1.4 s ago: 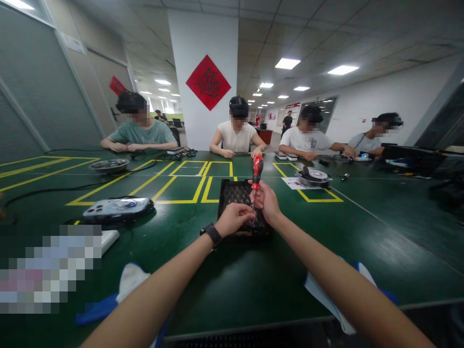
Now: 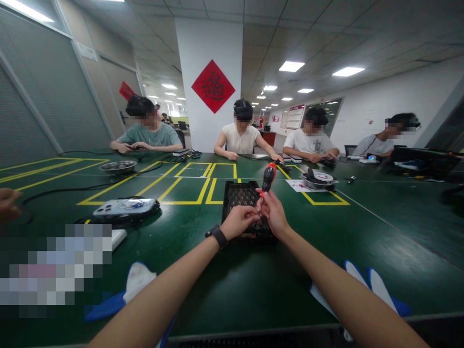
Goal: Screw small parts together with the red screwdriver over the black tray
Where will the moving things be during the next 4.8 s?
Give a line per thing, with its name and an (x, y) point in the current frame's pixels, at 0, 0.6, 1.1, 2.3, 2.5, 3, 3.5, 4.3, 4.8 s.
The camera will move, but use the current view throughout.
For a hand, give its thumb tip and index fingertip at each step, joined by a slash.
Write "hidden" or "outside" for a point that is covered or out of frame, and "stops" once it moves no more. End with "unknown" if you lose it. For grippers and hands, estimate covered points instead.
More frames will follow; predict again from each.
red and black screwdriver: (267, 183) (264, 182) (262, 183) (266, 184) (267, 184) (268, 183) (271, 185) (258, 217) (204, 190)
left hand: (261, 219)/(260, 219) (261, 219)/(259, 219) (261, 220)/(260, 220) (262, 220)/(261, 222) (262, 222)/(258, 218) (262, 224)/(259, 215) (262, 222)/(261, 217) (266, 202)/(269, 194) (211, 192)/(208, 191)
right hand: (267, 195)/(258, 191) (265, 196)/(259, 192) (266, 196)/(256, 192) (267, 195)/(258, 194) (267, 196)/(258, 193) (267, 196)/(260, 194) (267, 196)/(260, 193) (269, 201)/(261, 192) (273, 184)/(267, 180)

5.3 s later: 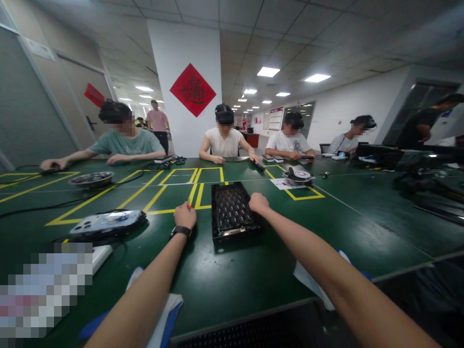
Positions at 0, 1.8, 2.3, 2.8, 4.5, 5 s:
black tray: (233, 210) (337, 211) (334, 210) stops
right hand: (250, 204)/(251, 204) (356, 222)/(357, 223) (358, 230)/(365, 233) (358, 230)/(360, 233) unknown

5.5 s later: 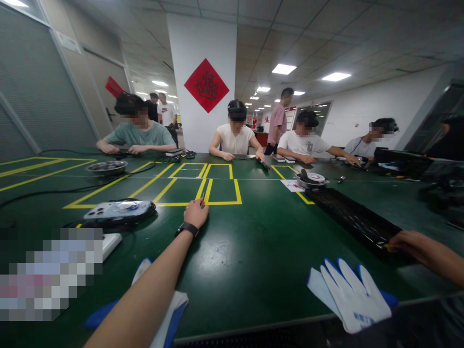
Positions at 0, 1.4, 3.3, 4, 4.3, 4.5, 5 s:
red and black screwdriver: (202, 203) (203, 202) (201, 196) (228, 189) (260, 198) (271, 206) hidden
black tray: (351, 218) (354, 219) (309, 216) (241, 224) stops
left hand: (207, 205)/(204, 200) (207, 205)/(204, 199) (205, 202)/(203, 195) (234, 194)/(233, 183) (263, 205)/(259, 184) (226, 199)/(217, 186) (219, 204)/(218, 194)
right hand: (398, 248)/(392, 248) (396, 242)/(390, 240) (325, 208)/(330, 215) (257, 197)/(256, 204) (258, 189)/(254, 195) (269, 206)/(271, 208) (251, 201)/(252, 197)

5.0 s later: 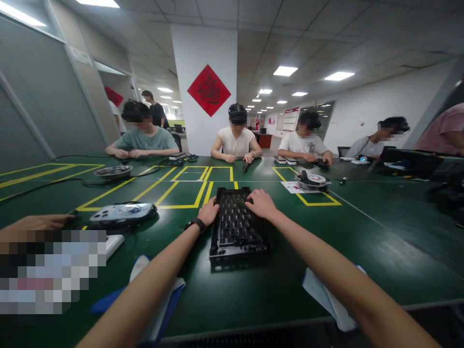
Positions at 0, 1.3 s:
right hand: (248, 203)/(249, 199) (236, 224)/(234, 223)

